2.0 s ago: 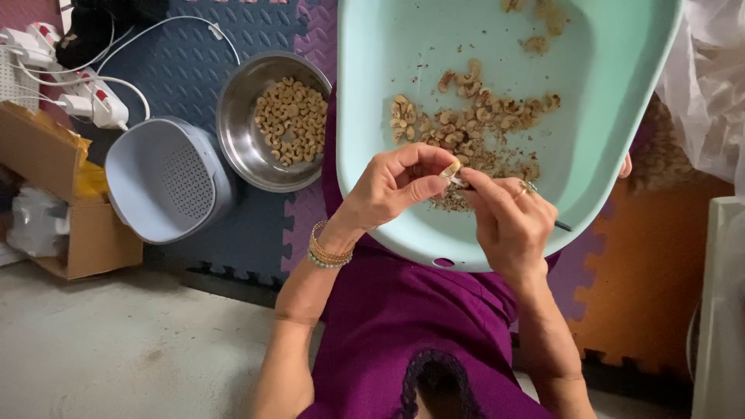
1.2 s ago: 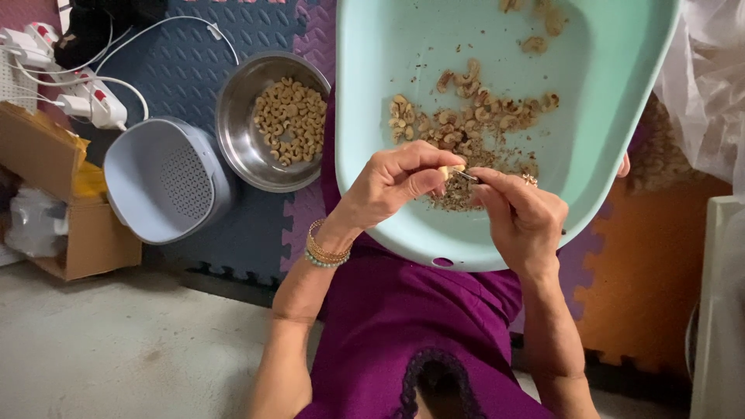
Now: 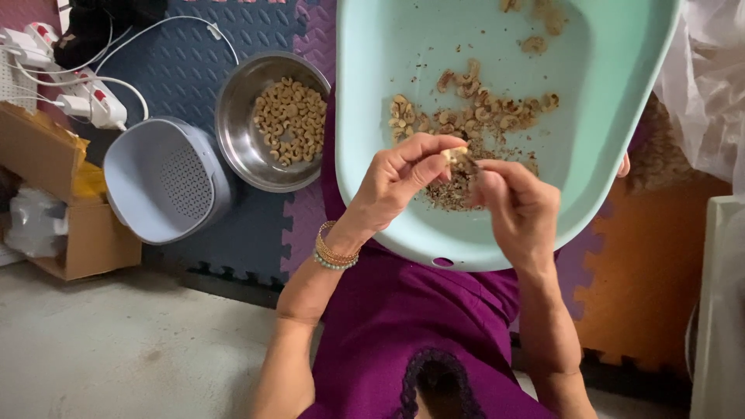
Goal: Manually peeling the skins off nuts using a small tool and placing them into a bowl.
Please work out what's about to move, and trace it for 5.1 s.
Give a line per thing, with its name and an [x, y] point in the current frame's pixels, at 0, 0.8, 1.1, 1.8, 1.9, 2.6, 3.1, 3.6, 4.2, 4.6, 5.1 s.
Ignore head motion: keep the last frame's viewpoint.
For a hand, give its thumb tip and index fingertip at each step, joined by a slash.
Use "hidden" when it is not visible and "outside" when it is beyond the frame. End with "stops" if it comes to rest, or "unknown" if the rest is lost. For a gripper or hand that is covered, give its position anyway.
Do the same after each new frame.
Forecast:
small black-handled peeling knife: [480, 170] [497, 168] [494, 168] [460, 170] [458, 169] [453, 166] [453, 166] [466, 169] [462, 168] [462, 166] [485, 156]
cashew nut: [455, 154] [463, 160] [463, 158] [436, 140] [435, 138] [438, 136] [439, 138] [442, 140] [443, 142] [444, 145] [403, 140]
left hand: [441, 159]/[459, 140] [451, 168]/[457, 154] [447, 161]/[457, 154] [430, 149]/[437, 133] [428, 148]/[435, 130] [432, 148]/[434, 128] [434, 150]/[438, 133] [433, 152]/[437, 137] [437, 153]/[441, 138] [440, 155]/[444, 140] [400, 150]/[403, 131]
right hand: [483, 170]/[469, 164] [465, 167]/[471, 154] [462, 165]/[468, 150] [460, 170]/[454, 146] [457, 169]/[453, 147] [452, 167]/[447, 147] [452, 168]/[447, 150] [462, 161]/[460, 142] [460, 168]/[452, 152] [463, 166]/[457, 144] [486, 162]/[473, 146]

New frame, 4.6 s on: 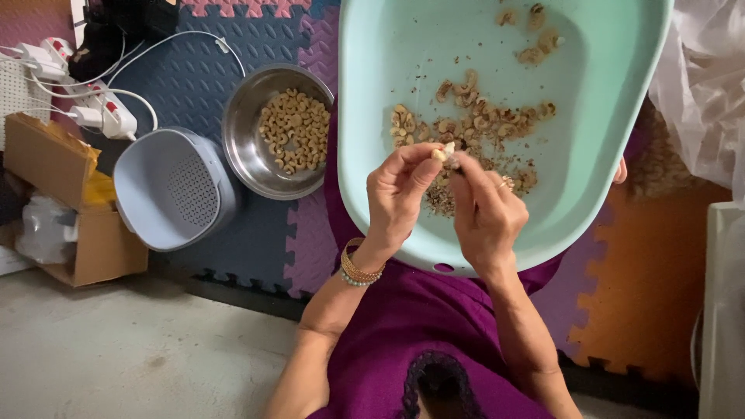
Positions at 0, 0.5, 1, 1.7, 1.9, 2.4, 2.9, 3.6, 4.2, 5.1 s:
small black-handled peeling knife: [461, 173] [483, 163] [480, 198] [443, 222] [464, 214] [476, 183] [449, 220] [472, 203] [492, 192] [504, 195]
cashew nut: [443, 152] [403, 148] hidden hidden hidden hidden hidden hidden hidden hidden
small cashew piece: hidden hidden hidden hidden [450, 104] [456, 163] [420, 204] [440, 192] [472, 170] [478, 167]
left hand: [439, 162]/[443, 147] [400, 157]/[403, 139] [351, 106]/[347, 84] [422, 113]/[426, 114] [450, 109]/[449, 105] [445, 160]/[458, 154] [415, 212]/[419, 201] [428, 195]/[433, 186] [461, 177]/[468, 163] [467, 177]/[470, 165]
right hand: [462, 173]/[456, 152] [484, 169]/[472, 154] [494, 162]/[477, 151] [451, 181]/[437, 172] [478, 173]/[464, 165] [466, 188]/[464, 174] [426, 213]/[430, 211] [469, 208]/[464, 195] [493, 193]/[484, 178] [499, 190]/[491, 173]

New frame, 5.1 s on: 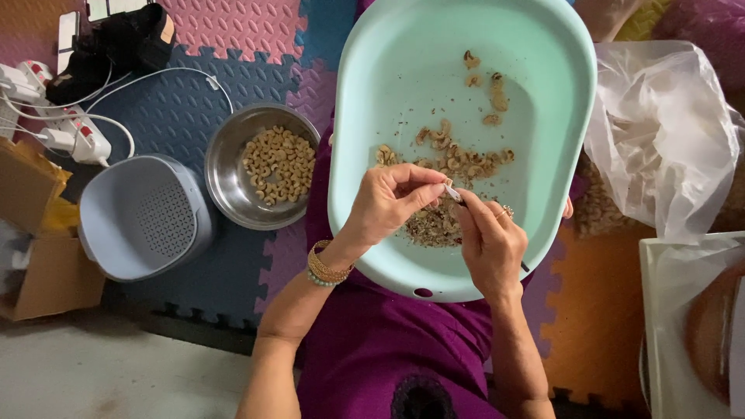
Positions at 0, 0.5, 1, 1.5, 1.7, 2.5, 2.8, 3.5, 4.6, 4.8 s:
small black-handled peeling knife: [470, 209] [485, 210] [486, 211] [466, 205] [465, 207] [476, 208] [466, 211] [469, 196] [468, 217] [469, 218]
small cashew piece: [448, 183] [457, 195] [459, 190] [451, 186] [450, 187] [449, 189] [449, 189] [449, 198] [445, 190] [445, 190]
left hand: [439, 190]/[441, 181] [450, 201]/[455, 190] [449, 201]/[455, 188] [445, 196]/[446, 183] [443, 195]/[445, 182] [443, 199]/[445, 188] [443, 198]/[445, 186] [445, 209]/[446, 197] [442, 200]/[440, 188] [439, 199]/[438, 187]

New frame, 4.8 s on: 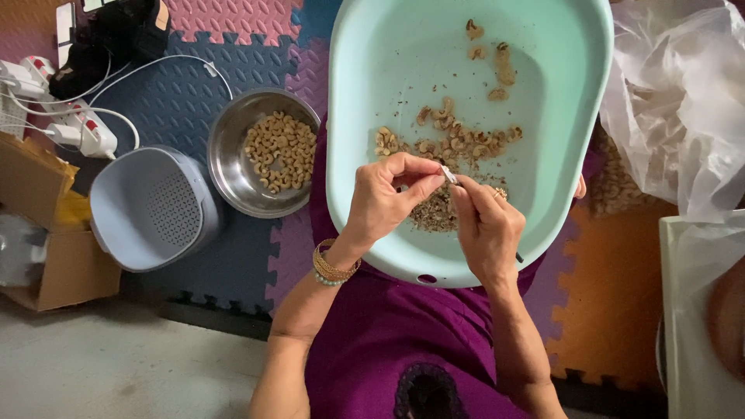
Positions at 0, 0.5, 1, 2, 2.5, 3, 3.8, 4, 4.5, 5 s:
small black-handled peeling knife: [471, 200] [518, 175] [507, 212] [485, 200] [477, 182] [459, 188] [476, 179] [478, 178] [454, 187] [470, 203]
small cashew piece: [445, 171] [369, 154] hidden hidden hidden hidden hidden hidden hidden hidden
cashew nut: hidden hidden hidden [468, 166] [460, 165] [452, 159] [445, 175] [448, 175] [432, 174] [432, 181]
left hand: [439, 181]/[438, 169] [368, 161]/[363, 151] [355, 112]/[363, 101] [456, 177]/[466, 160] [449, 180]/[446, 163] [442, 174]/[438, 161] [433, 180]/[435, 171] [439, 186]/[440, 169] [423, 174]/[431, 155] [422, 179]/[430, 163]
right hand: [460, 187]/[452, 177] [522, 170]/[504, 162] [520, 174]/[502, 161] [488, 168]/[479, 161] [477, 182]/[466, 169] [455, 189]/[450, 173] [456, 180]/[456, 171] [454, 181]/[455, 175] [454, 189]/[444, 179] [453, 190]/[443, 178]

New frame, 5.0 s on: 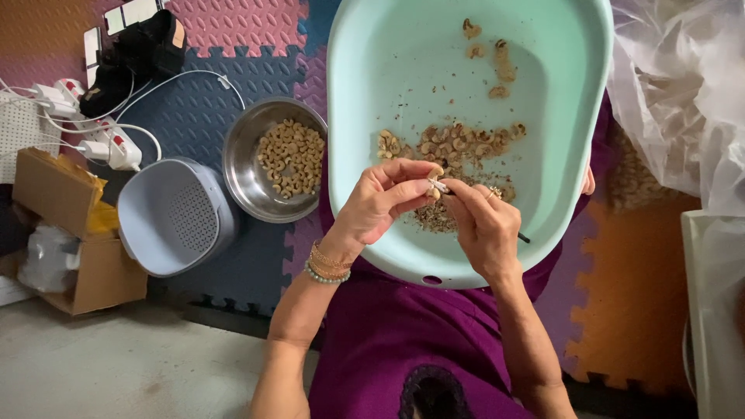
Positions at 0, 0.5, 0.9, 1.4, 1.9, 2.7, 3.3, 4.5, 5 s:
small black-handled peeling knife: [473, 206] [475, 205] [469, 187] [480, 187] [456, 193] [455, 196] [463, 209] stops
cashew nut: [434, 185] [433, 185] [437, 186] [446, 190] [432, 174] [429, 177] [425, 173] [423, 177] [419, 178]
left hand: [424, 184]/[432, 167] [424, 186]/[430, 164] [428, 186]/[430, 165] [440, 199]/[440, 184] [429, 183]/[425, 175] [430, 187]/[428, 170] [428, 190]/[421, 175] [428, 189]/[419, 176] [423, 187]/[412, 178]

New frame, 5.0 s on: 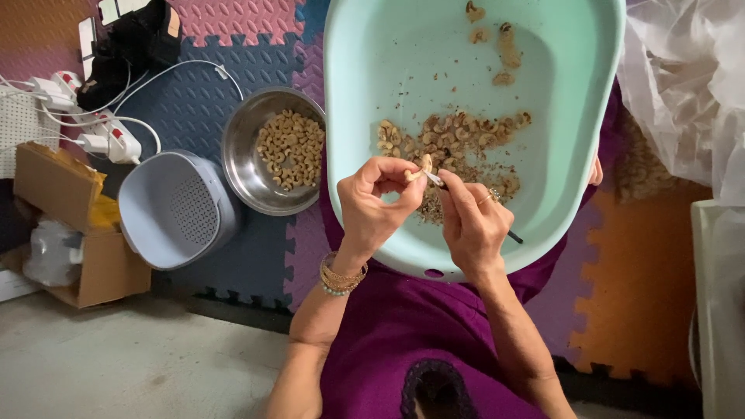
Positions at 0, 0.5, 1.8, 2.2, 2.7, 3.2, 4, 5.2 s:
small black-handled peeling knife: [468, 204] [467, 200] [468, 204] [469, 205] [456, 182] [468, 180] [462, 199] [463, 208]
cashew nut: [420, 169] [419, 173] [416, 178] [413, 178] [428, 189] [440, 191] [437, 173] [429, 174]
left hand: [424, 179]/[412, 169] [424, 183]/[415, 172] [421, 187]/[415, 171] [416, 189]/[409, 171] [416, 192]/[413, 176] [433, 203]/[438, 191] [433, 195]/[431, 179] [426, 194]/[422, 176]

